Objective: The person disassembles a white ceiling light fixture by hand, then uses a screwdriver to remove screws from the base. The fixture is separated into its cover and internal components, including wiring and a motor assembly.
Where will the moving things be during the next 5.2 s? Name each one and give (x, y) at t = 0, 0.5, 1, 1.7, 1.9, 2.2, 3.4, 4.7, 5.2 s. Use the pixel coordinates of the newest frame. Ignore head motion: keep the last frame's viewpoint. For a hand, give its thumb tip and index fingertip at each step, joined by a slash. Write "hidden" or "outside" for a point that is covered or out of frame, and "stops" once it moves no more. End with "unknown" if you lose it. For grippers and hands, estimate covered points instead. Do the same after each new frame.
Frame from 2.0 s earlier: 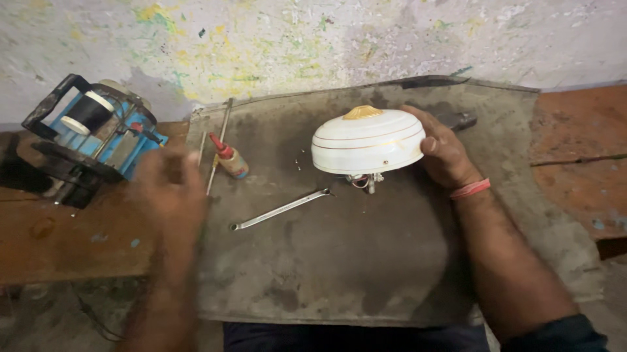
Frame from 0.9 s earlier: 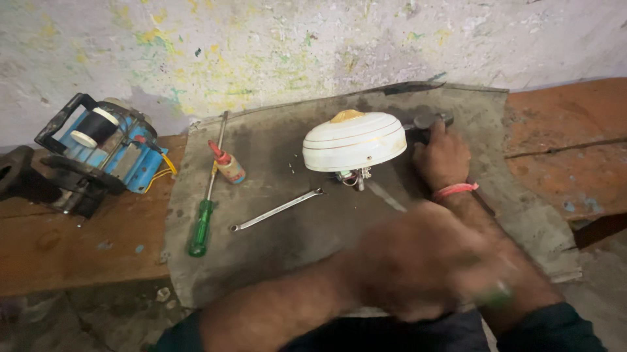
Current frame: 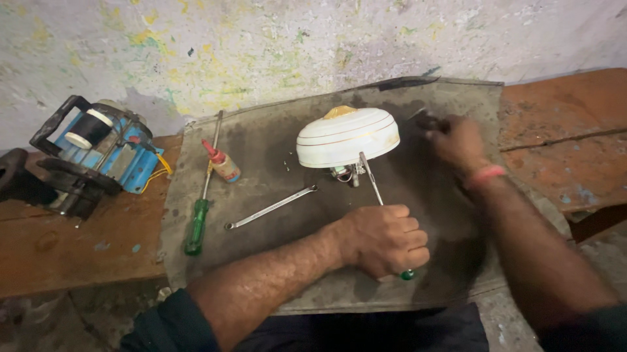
white dome cover: (348, 137) (348, 137) (348, 122) (339, 134) (339, 134) (344, 136) (266, 86) (257, 112) (257, 112)
round white motor base with wiring: (348, 170) (348, 170) (348, 170) (348, 170) (348, 170) (344, 170) (349, 150) (354, 124) (354, 149)
shorter green-handled screwdriver: (386, 216) (383, 215) (384, 200) (163, 192) (165, 197) (158, 194) stops
wooden-handled hammer: (453, 152) (487, 287) (464, 275) (480, 155) stops
left hand: (407, 265)/(402, 254) (406, 255)/(396, 251) (409, 235)/(399, 232) (185, 182)/(169, 172) (189, 185)/(176, 176) (208, 185)/(198, 184) (254, 110)/(267, 118) (351, 134)/(323, 105) (315, 112)/(329, 128)
right hand: (420, 129)/(427, 118) (484, 306)/(484, 272) (444, 293)/(450, 265) (417, 135)/(430, 117) (397, 127)/(386, 108) (393, 131)/(365, 110) (408, 91)/(386, 99) (386, 129)/(380, 118) (398, 126)/(397, 126)

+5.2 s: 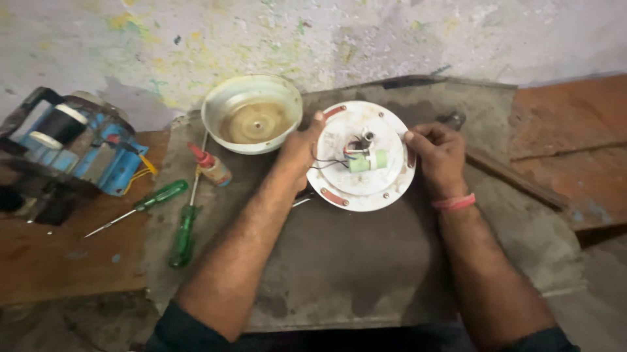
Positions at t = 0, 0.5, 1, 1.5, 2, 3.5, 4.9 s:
shorter green-handled screwdriver: (144, 203) (144, 203) (144, 203) (144, 203) (155, 207) (428, 153) (421, 154)
left hand: (319, 116)/(334, 134) (322, 127)/(318, 158) (309, 190)/(306, 185) (168, 216)/(158, 197) (157, 215)/(144, 197) (313, 143)/(312, 131) (313, 140)/(313, 129)
right hand: (409, 134)/(408, 134) (399, 138)/(401, 143) (397, 136)/(402, 145) (403, 135)/(408, 148) (420, 131)/(424, 135) (426, 137)/(450, 94) (453, 74)/(435, 110)

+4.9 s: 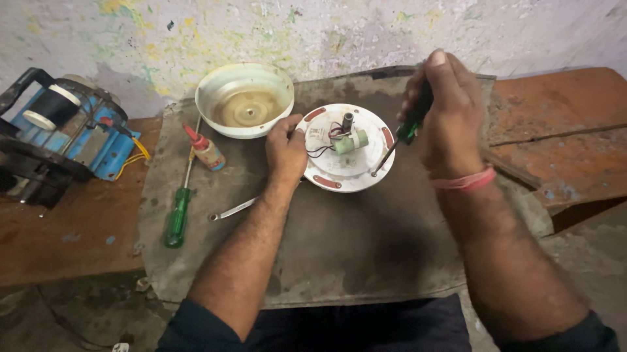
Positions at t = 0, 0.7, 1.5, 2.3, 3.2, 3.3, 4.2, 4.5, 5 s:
left hand: (301, 128)/(301, 117) (321, 138)/(313, 118) (401, 159)/(388, 156) (395, 158)/(395, 151) (391, 158)/(395, 151) (391, 158)/(396, 151) (395, 159)/(398, 151) (395, 158)/(395, 153) (394, 161)/(392, 155)
right hand: (435, 59)/(418, 94) (421, 48)/(401, 92) (424, 76)/(408, 73) (434, 89)/(398, 85) (398, 117)/(409, 88) (394, 118)/(411, 87) (399, 111)/(399, 71) (423, 88)/(397, 75) (376, 109)/(403, 104)

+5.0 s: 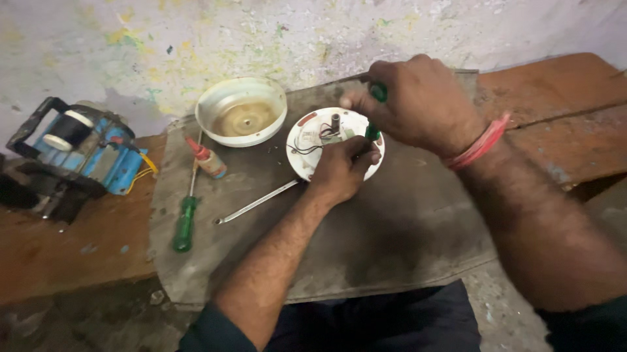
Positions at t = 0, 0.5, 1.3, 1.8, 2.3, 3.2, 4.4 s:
shorter green-handled screwdriver: (373, 128) (370, 127) (371, 128) (367, 121) (370, 126) (372, 127) (449, 121)
left hand: (376, 154)/(374, 148) (375, 154)/(370, 152) (378, 155)/(372, 153) (377, 154)/(372, 155) (378, 154)/(372, 155) (379, 155)/(373, 155) (370, 166)/(370, 145)
right hand: (348, 103)/(374, 98) (362, 109)/(376, 104) (360, 121)/(365, 111) (365, 122)/(362, 106) (363, 116)/(371, 97) (369, 118)/(362, 105) (461, 129)/(472, 131)

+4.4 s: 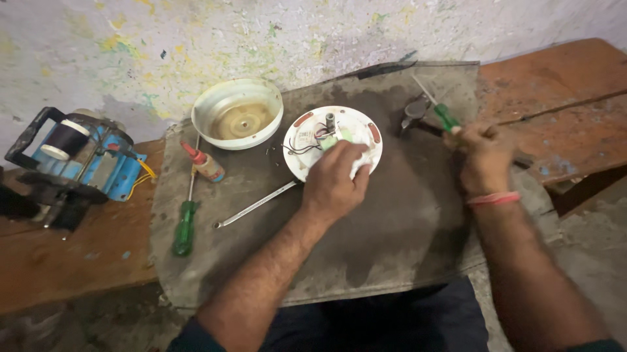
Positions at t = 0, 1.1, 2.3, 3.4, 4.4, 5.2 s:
shorter green-handled screwdriver: (445, 116) (380, 133) (382, 133) (381, 131) (401, 113) (382, 103)
long metal screw: hidden (364, 169) (249, 114) (256, 124) stops
left hand: (365, 167)/(363, 145) (370, 173)/(360, 161) (248, 112)/(244, 103) (287, 160)/(286, 142) (286, 138)/(283, 137) (286, 137)/(283, 137)
right hand: (458, 124)/(469, 126) (385, 146)/(396, 137) (385, 144)/(397, 134) (389, 142)/(398, 132) (417, 104)/(423, 97) (386, 82)/(382, 59)

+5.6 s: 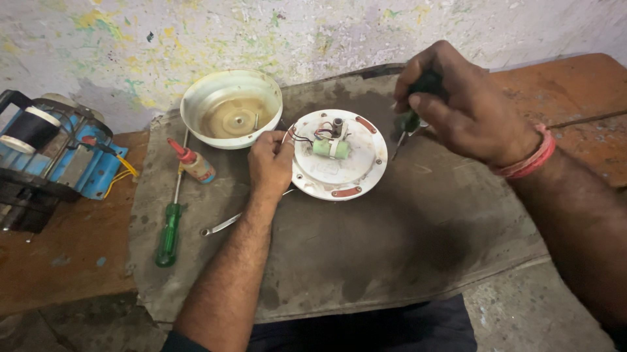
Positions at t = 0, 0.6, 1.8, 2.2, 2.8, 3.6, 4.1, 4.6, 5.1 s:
shorter green-handled screwdriver: (412, 118) (403, 121) (396, 123) (390, 116) (401, 125) (401, 114) (407, 115) (399, 119) (399, 120)
right hand: (419, 101)/(411, 84) (417, 102)/(407, 86) (403, 90)/(391, 99) (404, 49)/(390, 81) (419, 67)/(402, 89) (396, 56)/(403, 68) (412, 92)/(422, 73) (404, 104)/(404, 94) (402, 115)/(395, 97)

